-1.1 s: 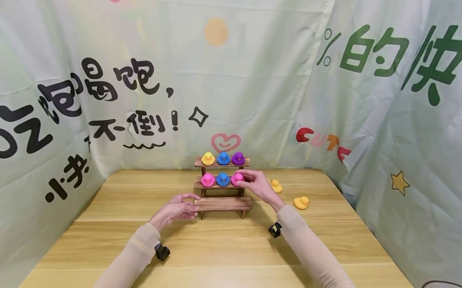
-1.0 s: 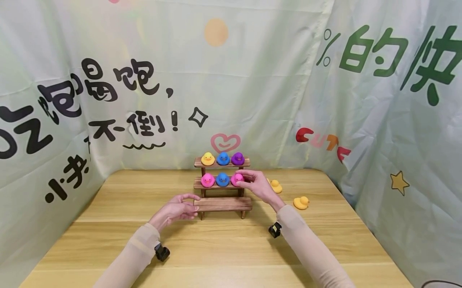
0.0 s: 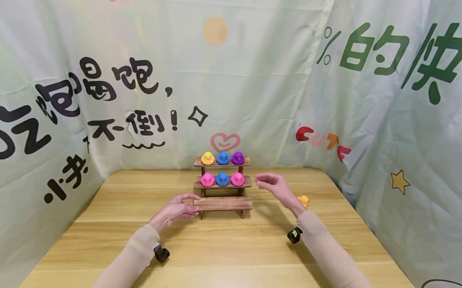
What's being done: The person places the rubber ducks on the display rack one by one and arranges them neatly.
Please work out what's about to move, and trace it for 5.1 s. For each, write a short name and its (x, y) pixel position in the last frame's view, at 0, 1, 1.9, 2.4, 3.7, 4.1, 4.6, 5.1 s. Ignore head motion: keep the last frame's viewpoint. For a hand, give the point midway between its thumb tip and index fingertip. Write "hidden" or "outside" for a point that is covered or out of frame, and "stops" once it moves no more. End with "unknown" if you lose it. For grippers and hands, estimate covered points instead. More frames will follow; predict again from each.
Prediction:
yellow rubber duck: (303, 202) (303, 202) (300, 203) (297, 205) (284, 195) (273, 193) (266, 194) (260, 196)
right hand: (261, 181) (290, 192) (304, 200) (303, 204) (288, 193) (278, 192) (270, 193) (264, 195)

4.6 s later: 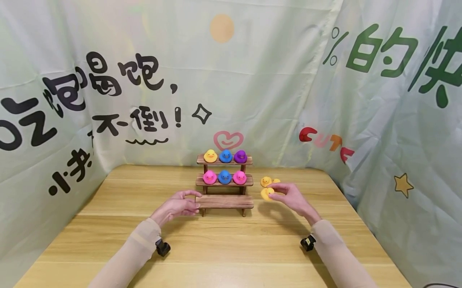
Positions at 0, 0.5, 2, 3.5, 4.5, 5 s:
yellow rubber duck: (268, 194) (262, 195) (231, 199) (209, 200) stops
right hand: (272, 193) (266, 194) (234, 198) (209, 199) (210, 198) (220, 197)

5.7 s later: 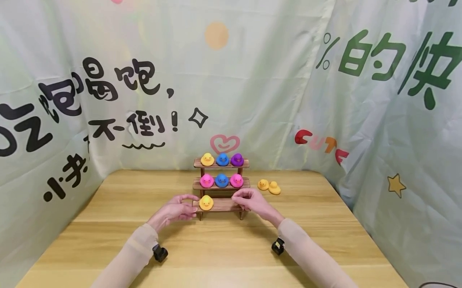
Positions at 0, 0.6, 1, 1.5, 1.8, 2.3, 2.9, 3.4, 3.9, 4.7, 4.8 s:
yellow rubber duck: (274, 188) (274, 188) (274, 188) (274, 188) (274, 188) (275, 188) (274, 190) (274, 192) (274, 191) (266, 191) (265, 191)
right hand: (236, 200) (256, 190) (265, 187) (273, 186) (277, 185) (278, 183) (275, 186) (274, 190) (275, 188) (267, 189) (265, 190)

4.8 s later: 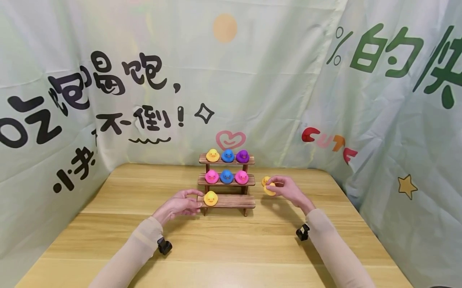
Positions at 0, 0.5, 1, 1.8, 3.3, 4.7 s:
yellow rubber duck: (270, 189) (263, 192) (254, 197) (242, 199) (227, 199) (226, 199)
right hand: (270, 187) (265, 190) (257, 196) (244, 198) (227, 198) (240, 194)

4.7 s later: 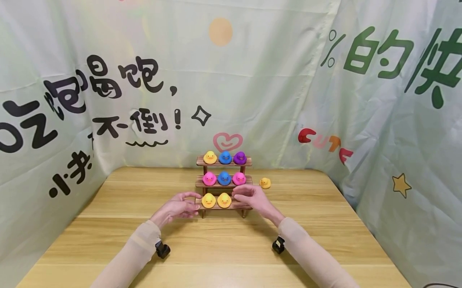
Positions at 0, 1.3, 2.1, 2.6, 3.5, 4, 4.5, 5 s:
yellow rubber duck: (265, 183) (265, 183) (264, 183) (264, 184) (264, 189) (264, 190) (263, 190) (259, 191)
right hand: (237, 195) (264, 188) (268, 182) (267, 183) (266, 190) (267, 189) (266, 188) (261, 189)

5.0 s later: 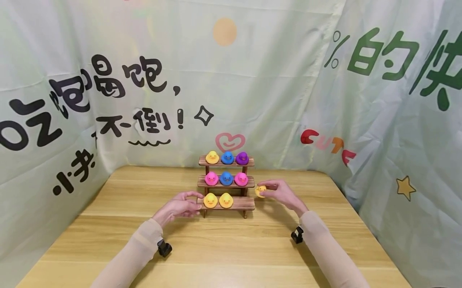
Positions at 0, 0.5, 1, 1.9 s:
yellow rubber duck: (261, 191) (257, 195) (250, 199) (242, 201)
right hand: (263, 190) (261, 194) (254, 197) (245, 200)

